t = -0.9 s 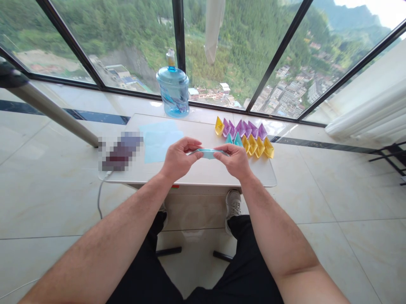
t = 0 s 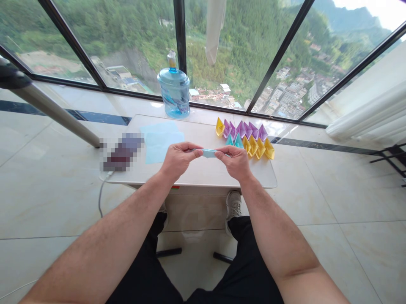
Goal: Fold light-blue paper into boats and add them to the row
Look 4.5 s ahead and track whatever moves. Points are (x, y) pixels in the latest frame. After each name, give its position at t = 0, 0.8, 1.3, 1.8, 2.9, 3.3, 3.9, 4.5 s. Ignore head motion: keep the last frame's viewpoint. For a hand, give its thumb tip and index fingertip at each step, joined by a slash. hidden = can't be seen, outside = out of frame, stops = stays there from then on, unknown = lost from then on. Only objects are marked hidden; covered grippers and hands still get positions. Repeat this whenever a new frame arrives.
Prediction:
light-blue paper boat: (209, 153) (208, 158) (207, 160) (208, 159) (205, 156) (197, 153) (210, 143) (222, 143)
left hand: (208, 151)/(204, 149) (207, 157)/(204, 156) (207, 158)/(205, 159) (200, 158)/(200, 158) (201, 146)/(198, 139) (200, 146)/(194, 141) (195, 142)/(189, 139) (200, 148)/(195, 144)
right hand: (215, 153)/(214, 152) (212, 155)/(211, 157) (209, 158)/(210, 160) (216, 157)/(216, 161) (211, 151)/(214, 156) (210, 159)/(211, 161) (212, 159)/(210, 160) (217, 155)/(219, 154)

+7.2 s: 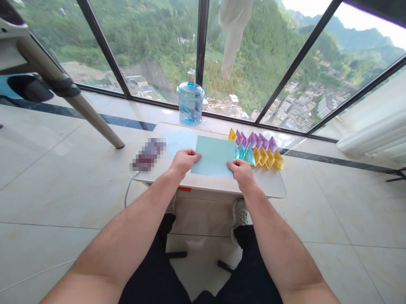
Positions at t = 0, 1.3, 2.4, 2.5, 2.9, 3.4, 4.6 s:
light-blue paper sheet: (214, 156) (220, 148) (220, 150) (221, 151) (221, 151) (221, 150) (230, 181)
left hand: (204, 155)/(197, 158) (211, 154)/(206, 156) (207, 151)/(200, 151) (207, 151)/(200, 151) (206, 151)/(200, 151) (207, 151)/(200, 151) (219, 170)/(218, 167)
right hand: (226, 162)/(233, 168) (235, 157)/(234, 162) (235, 155)/(236, 163) (235, 155)/(236, 163) (235, 155)/(236, 163) (235, 156)/(235, 163) (224, 161)/(225, 166)

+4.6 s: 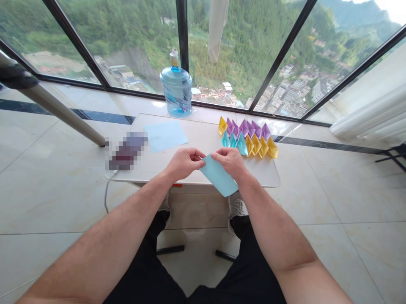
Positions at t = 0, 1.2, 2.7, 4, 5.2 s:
light-blue paper sheet: (219, 175) (208, 169) (217, 157) (221, 149) (196, 152)
left hand: (206, 164)/(206, 160) (197, 144)/(193, 149) (215, 161)/(210, 160) (211, 157)/(210, 155) (186, 148)/(186, 153)
right hand: (211, 154)/(213, 159) (216, 145)/(217, 152) (229, 137)/(228, 144) (237, 134)/(237, 140) (224, 144)/(221, 147)

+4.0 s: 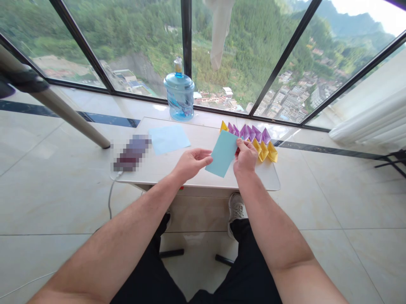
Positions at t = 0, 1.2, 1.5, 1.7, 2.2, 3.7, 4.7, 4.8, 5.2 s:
light-blue paper sheet: (223, 153) (198, 155) (207, 163) (206, 165) (205, 173) stops
left hand: (214, 160)/(212, 158) (189, 151)/(189, 155) (203, 158)/(203, 161) (201, 158)/(200, 163) (198, 165)/(201, 164) (204, 172)/(208, 167) (204, 171)/(207, 169) stops
right hand: (238, 138)/(238, 144) (226, 148)/(223, 151) (208, 158)/(208, 161) (211, 158)/(211, 163) (209, 165)/(212, 166) (212, 174)/(206, 170) stops

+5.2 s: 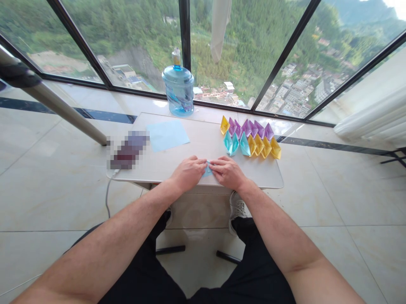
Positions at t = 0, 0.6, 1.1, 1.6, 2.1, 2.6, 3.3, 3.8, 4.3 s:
light-blue paper sheet: (207, 169) (208, 169) (210, 169) (210, 167) (210, 168) (199, 159) (202, 164) (206, 168) (208, 166)
left hand: (205, 169)/(207, 169) (205, 169)/(207, 168) (204, 171)/(206, 169) (205, 173)/(210, 167) (206, 174)/(209, 164) (201, 168)/(194, 159) (197, 166)/(200, 163) (201, 172)/(198, 169) (209, 179)/(208, 182)
right hand: (213, 171)/(206, 168) (213, 170)/(206, 168) (222, 171)/(218, 171) (222, 168)/(218, 163) (221, 170)/(219, 164) (217, 168)/(217, 166) (204, 186)/(203, 173) (215, 180)/(210, 180) (221, 170)/(216, 170)

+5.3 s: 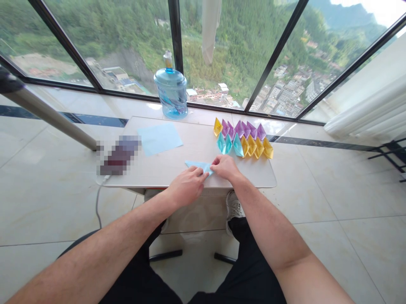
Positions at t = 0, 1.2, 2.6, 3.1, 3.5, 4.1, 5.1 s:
left hand: (203, 183)/(209, 174) (203, 182)/(209, 174) (200, 178)/(205, 172) (196, 178)/(204, 175) (197, 177)/(205, 174) (195, 171)/(196, 160) (195, 174)/(195, 165)
right hand: (213, 168)/(212, 167) (216, 166)/(218, 164) (213, 172)/(207, 169) (209, 182)/(204, 184) (221, 164)/(218, 165) (206, 171)/(205, 164) (205, 173)/(201, 165)

